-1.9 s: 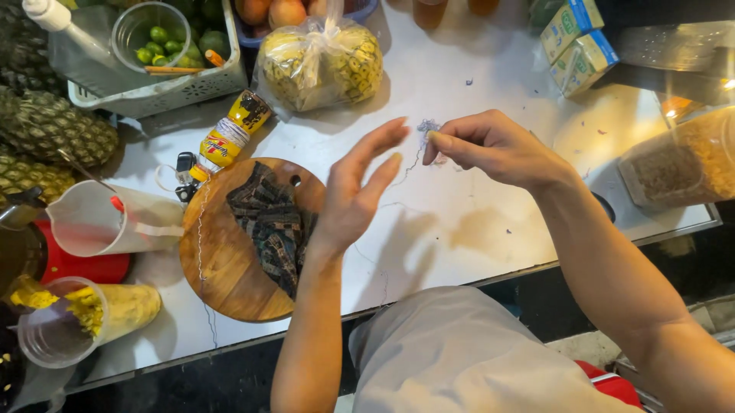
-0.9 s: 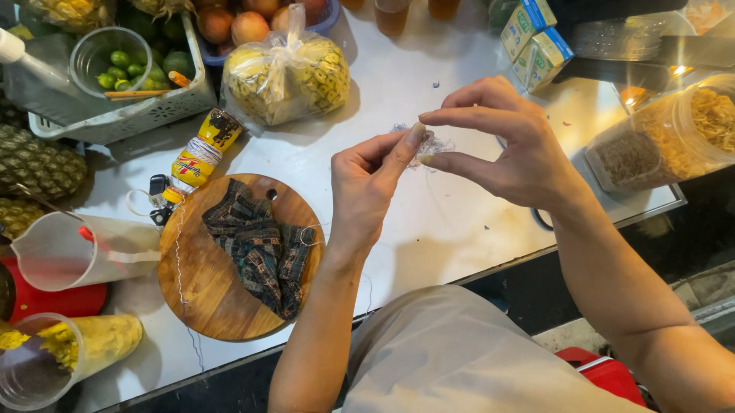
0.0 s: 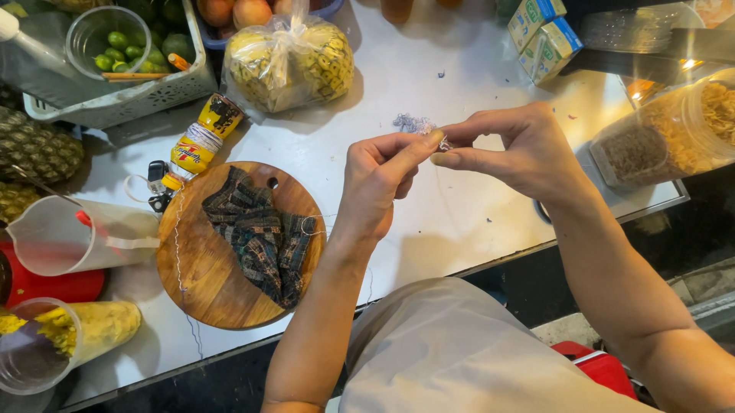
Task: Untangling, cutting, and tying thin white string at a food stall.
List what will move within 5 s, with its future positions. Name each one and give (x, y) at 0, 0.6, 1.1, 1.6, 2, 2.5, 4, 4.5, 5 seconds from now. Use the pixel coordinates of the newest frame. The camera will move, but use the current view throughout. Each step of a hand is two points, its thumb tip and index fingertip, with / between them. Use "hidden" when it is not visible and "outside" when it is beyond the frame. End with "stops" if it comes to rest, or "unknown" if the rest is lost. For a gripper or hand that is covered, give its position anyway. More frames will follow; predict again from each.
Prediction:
black-handled scissors: (541, 211) (541, 211) (541, 211) (541, 211) (541, 211) (541, 211) (576, 183) (568, 182) (568, 172)
long thin white string: (443, 143) (450, 136) (447, 137) (457, 135) (473, 127) (492, 123) (517, 133) (517, 121) (524, 125)
left hand: (435, 139)/(439, 148) (443, 143)/(451, 151) (450, 143)/(456, 145) (435, 125)/(474, 123) (453, 151)/(460, 170) (484, 133)/(498, 130) (510, 135)/(517, 132) (511, 126)/(521, 119) (521, 133)/(531, 131)
right hand: (440, 163)/(440, 136) (450, 124)/(447, 129) (450, 134)/(450, 135) (473, 126)/(469, 119) (488, 117)/(487, 116) (498, 119)/(500, 123) (540, 207)/(556, 187) (523, 221)/(554, 194) (524, 209)/(556, 181)

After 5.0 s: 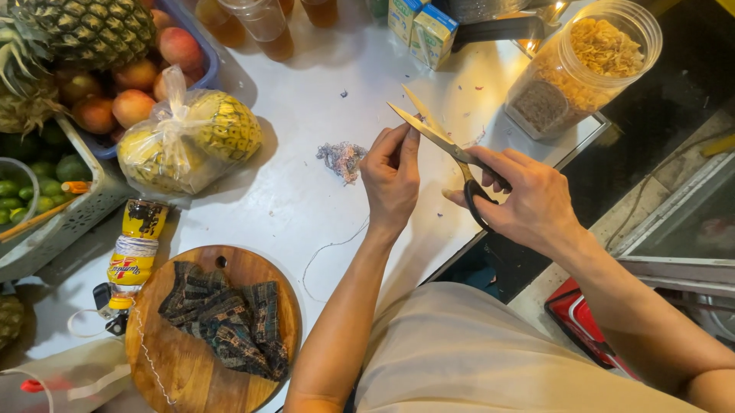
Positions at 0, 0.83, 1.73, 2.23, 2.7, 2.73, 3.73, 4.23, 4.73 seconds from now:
black-handled scissors: (462, 157) (471, 161) hidden hidden (411, 180) stops
long thin white string: (416, 120) (413, 121) (250, 281) outside (237, 310) (230, 312) (256, 228) (231, 191) (203, 207)
left hand: (415, 129)/(425, 122) (402, 131)/(411, 121) (246, 310)/(279, 319) outside unknown
right hand: (452, 195)/(471, 155) (466, 188)/(478, 157) unknown

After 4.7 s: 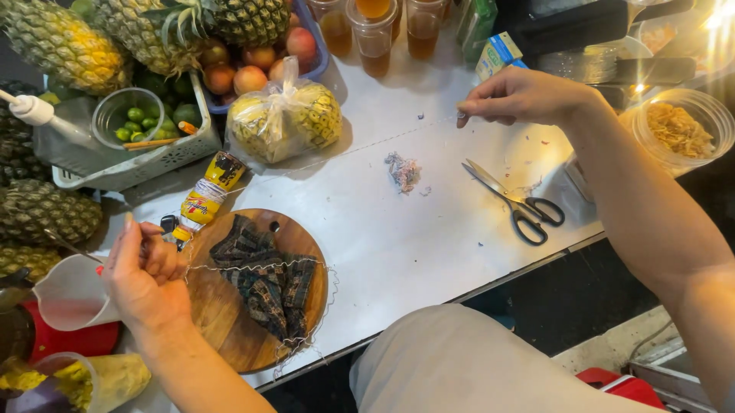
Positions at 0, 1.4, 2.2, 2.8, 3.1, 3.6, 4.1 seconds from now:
long thin white string: (339, 155) (404, 133) (378, 144) (467, 115) (434, 105) (377, 104) (377, 155)
left hand: (125, 222)/(149, 231) (339, 150)/(338, 155) (251, 197)/(259, 213) (290, 220)/(287, 207) (419, 124)/(422, 115) (286, 133)/(295, 144) (269, 149)/(279, 165)
right hand: (467, 110)/(466, 127) (468, 104)/(479, 115) (583, 15)/(565, 25) (519, 6)/(500, 20) (441, 66)/(428, 85) (478, 64)/(468, 80) (526, 42)/(496, 14)

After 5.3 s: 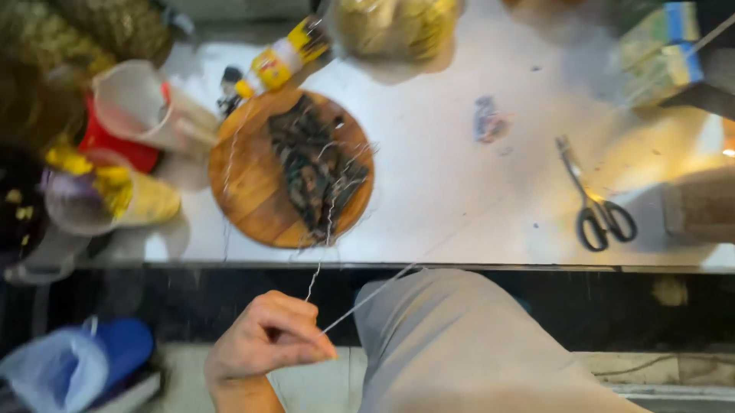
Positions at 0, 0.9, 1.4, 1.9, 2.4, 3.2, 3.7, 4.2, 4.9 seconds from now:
long thin white string: (385, 285) (460, 330) (460, 353) (460, 387) (455, 236) (471, 165) (484, 140) (457, 125) (495, 101)

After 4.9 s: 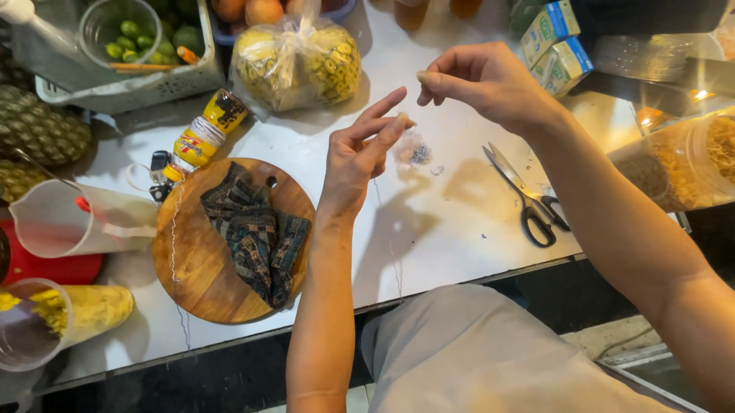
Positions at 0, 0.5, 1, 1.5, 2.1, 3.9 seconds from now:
long thin white string: (413, 112) (364, 153) (403, 161) (410, 71) (380, 128) (340, 130)
pinkish-white tangle of string: (411, 151) (395, 161) (425, 124) (403, 100) (412, 108) (435, 78)
left hand: (399, 126)/(409, 127) (356, 137)/(363, 140) (417, 119)/(423, 109) (354, 71)/(359, 59) (303, 143)/(300, 144) (112, 235)/(126, 228)
right hand: (428, 85)/(426, 89) (399, 156)/(399, 145) (424, 78)/(419, 80) (483, 0)/(463, 18) outside outside

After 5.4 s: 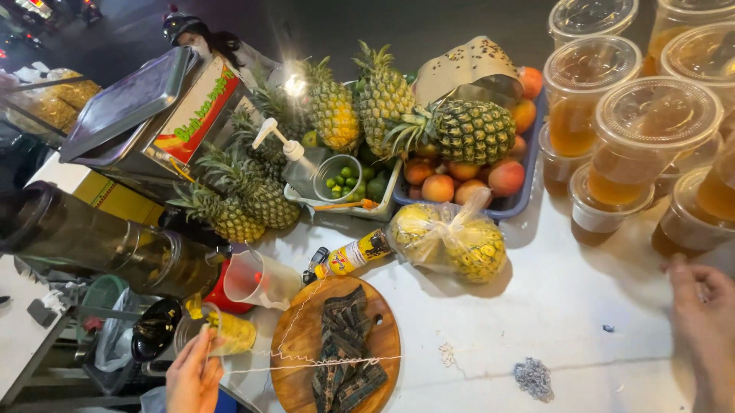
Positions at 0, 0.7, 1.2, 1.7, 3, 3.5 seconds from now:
long thin white string: (390, 359) (375, 385) outside outside outside outside
left hand: (200, 337)/(212, 331) (295, 408)/(313, 411) outside outside outside outside
right hand: (680, 263)/(674, 273) (443, 360)/(439, 373) unknown

